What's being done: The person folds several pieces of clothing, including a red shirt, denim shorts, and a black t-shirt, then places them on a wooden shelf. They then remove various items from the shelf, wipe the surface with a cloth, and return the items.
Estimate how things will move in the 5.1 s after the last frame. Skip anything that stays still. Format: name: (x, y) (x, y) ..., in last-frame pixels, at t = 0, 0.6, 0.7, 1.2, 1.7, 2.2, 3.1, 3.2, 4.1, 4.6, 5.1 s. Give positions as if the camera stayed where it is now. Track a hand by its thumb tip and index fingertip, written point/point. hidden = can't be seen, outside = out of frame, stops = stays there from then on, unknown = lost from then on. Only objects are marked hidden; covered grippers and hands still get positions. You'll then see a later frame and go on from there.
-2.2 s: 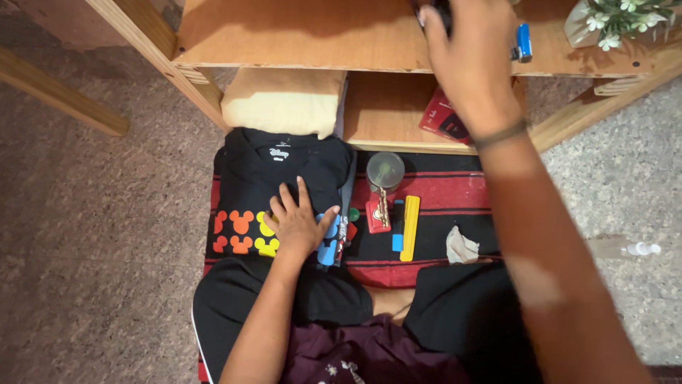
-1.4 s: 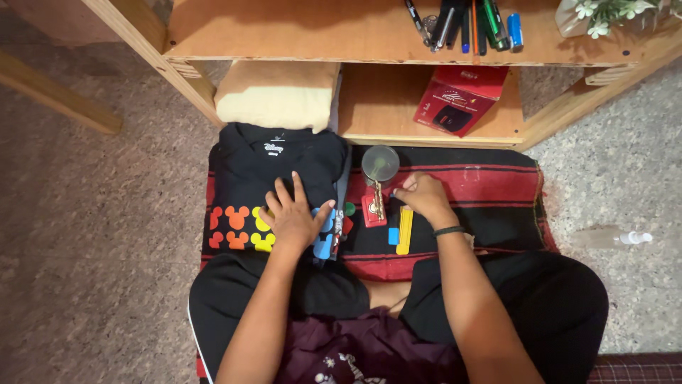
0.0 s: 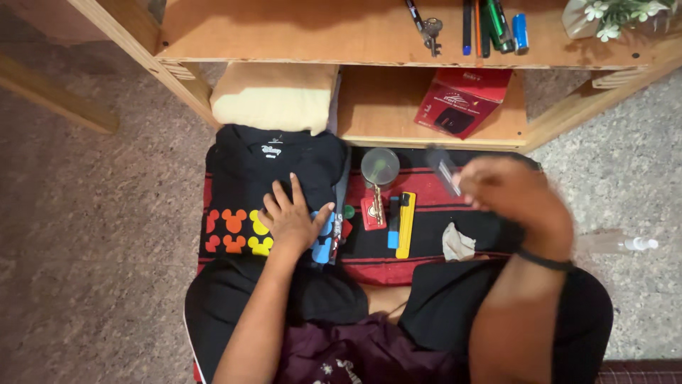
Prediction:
black and silver stapler-like item: (444, 171) (396, 209) (395, 209) (388, 214) stops
small blue and silver tube: (520, 33) (520, 33) (520, 33) (515, 27) (522, 52) (447, 179) (401, 218) stops
green pen: (498, 23) (498, 23) (498, 23) (498, 23) (498, 23) (498, 23) (498, 23) (498, 23) outside (470, 0) (456, 128)
right hand: (462, 181)/(463, 191) (399, 211)/(403, 220) (397, 202)/(401, 219) (519, 48)/(522, 32) (523, 79)/(523, 62) (451, 182)/(445, 175) (396, 208)/(403, 191) (393, 193)/(404, 180) (460, 17)/outside (472, 10)/outside (452, 143)/(460, 146)

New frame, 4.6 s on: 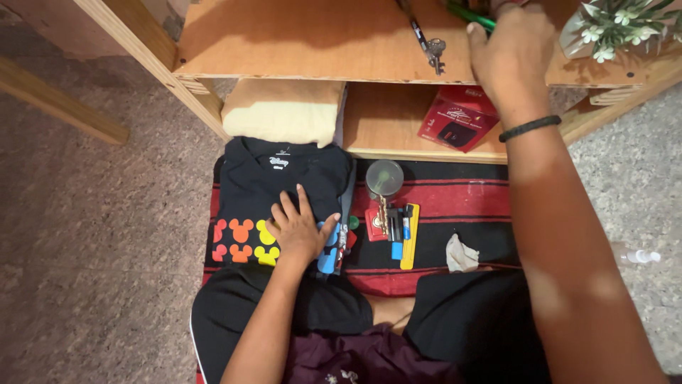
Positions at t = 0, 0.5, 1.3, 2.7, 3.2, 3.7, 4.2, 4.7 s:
green pen: (473, 17) (461, 139) (424, 228) stops
clear barrel pen: (419, 33) (419, 33) (419, 33) (441, 199) (433, 214) (436, 207) stops
orange pencil: (483, 41) (483, 41) (483, 41) (483, 41) (483, 41) (483, 41) (503, 41) (475, 217)
right hand: (475, 27)/(494, 11) (457, 154)/(465, 156) (412, 199)/(440, 214) (458, 225)/(460, 222) (420, 214)/(428, 209) (500, 95)/(496, 59) (512, 82)/(515, 69) (477, 190)/(478, 187)

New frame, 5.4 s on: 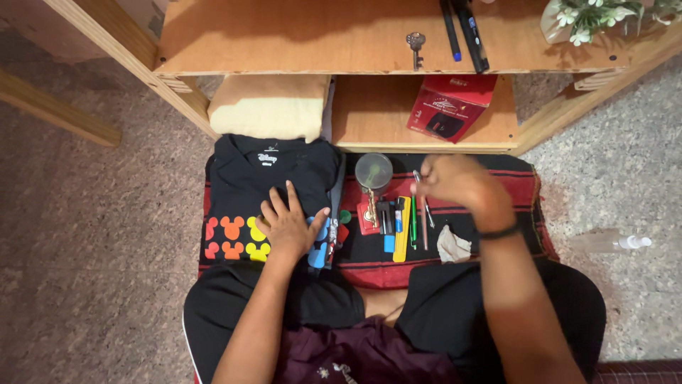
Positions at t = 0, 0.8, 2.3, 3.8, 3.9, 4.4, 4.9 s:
orange pencil: (423, 219) (436, 211) stops
black pen with blue end: (450, 29) (455, 42) (431, 213) stops
metal key: (416, 47) (416, 47) (413, 40) (391, 215) stops
plain black pen: (469, 38) (469, 38) (469, 38) (469, 38) (469, 38) (453, 32) (434, 172)
right hand: (414, 191)/(426, 178) (490, 82)/(491, 77) (407, 103)/(407, 58) (471, 97)/(475, 61) (476, 93)/(480, 60) (483, 85)/(476, 74) (449, 134)/(456, 127)

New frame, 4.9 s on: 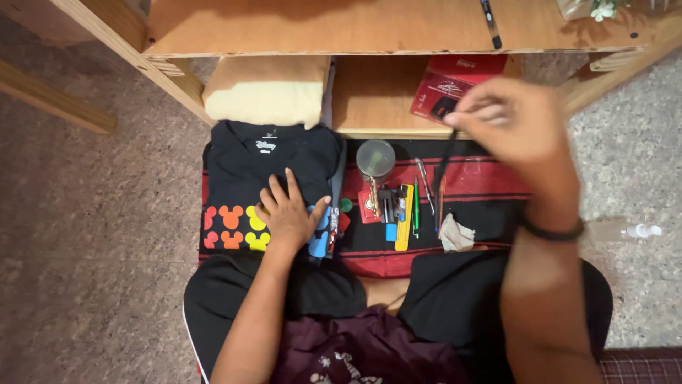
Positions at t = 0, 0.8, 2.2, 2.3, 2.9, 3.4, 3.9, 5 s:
plain black pen: (444, 160) (397, 208) stops
black pen with white label: (490, 21) (490, 21) (417, 136) (414, 144) (384, 215) stops
right hand: (459, 120)/(467, 112) (470, 83)/(478, 60) (424, 157)/(433, 146) (416, 176)/(423, 166) (438, 83)/(447, 64) outside (450, 0)/outside (491, 200)/(486, 193)

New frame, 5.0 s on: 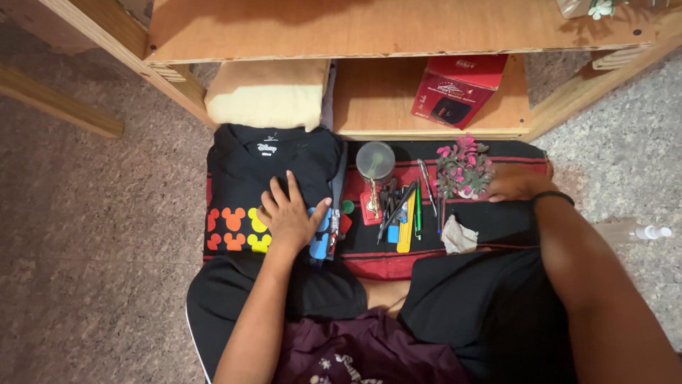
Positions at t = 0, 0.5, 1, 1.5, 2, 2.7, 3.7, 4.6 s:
potted plant with pink flowers: (465, 171) (464, 173) (472, 178) (483, 193) stops
potted plant with white flowers: (591, 9) (591, 9) (591, 9) (591, 9) (591, 9) (605, 5) (564, 146) (542, 194)
right hand: (494, 201)/(490, 194) (488, 203)/(483, 191) (510, 191)/(514, 186) (494, 164)/(506, 166) (561, 80)/(590, 72) (564, 13)/outside (536, 183)/(540, 163) (527, 213)/(527, 200)

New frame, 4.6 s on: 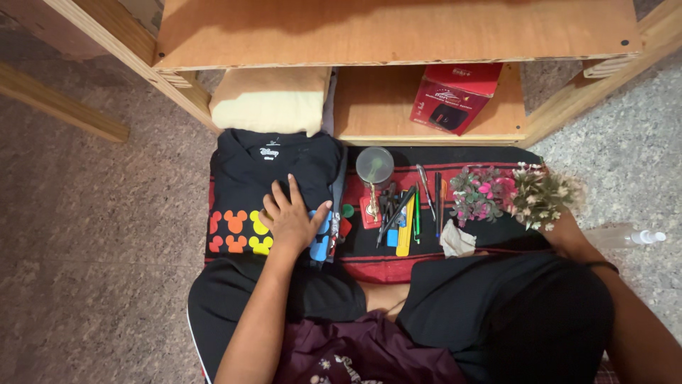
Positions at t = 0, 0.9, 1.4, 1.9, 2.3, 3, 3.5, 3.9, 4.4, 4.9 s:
white wiping cloth: (457, 240) (457, 240) (457, 240) (457, 240) (457, 240) (442, 221) (383, 190) (397, 194) (391, 201) (377, 190)
left hand: (330, 205)/(289, 175) (328, 204)/(287, 174) (329, 204)/(287, 174) (329, 204)/(288, 175) (330, 204)/(288, 175) (331, 206)/(289, 178) (338, 194)/(359, 182) (343, 197)/(371, 191) (352, 213)/(369, 203) (337, 195)/(345, 176)
right hand: (527, 215)/(527, 202) (517, 230)/(518, 217) (527, 237)/(524, 222) (558, 235)/(554, 247) (468, 232)/(476, 237) (443, 253)/(446, 250) (405, 197)/(408, 187) (414, 191)/(406, 159) (411, 195)/(394, 176) (418, 183)/(406, 164)

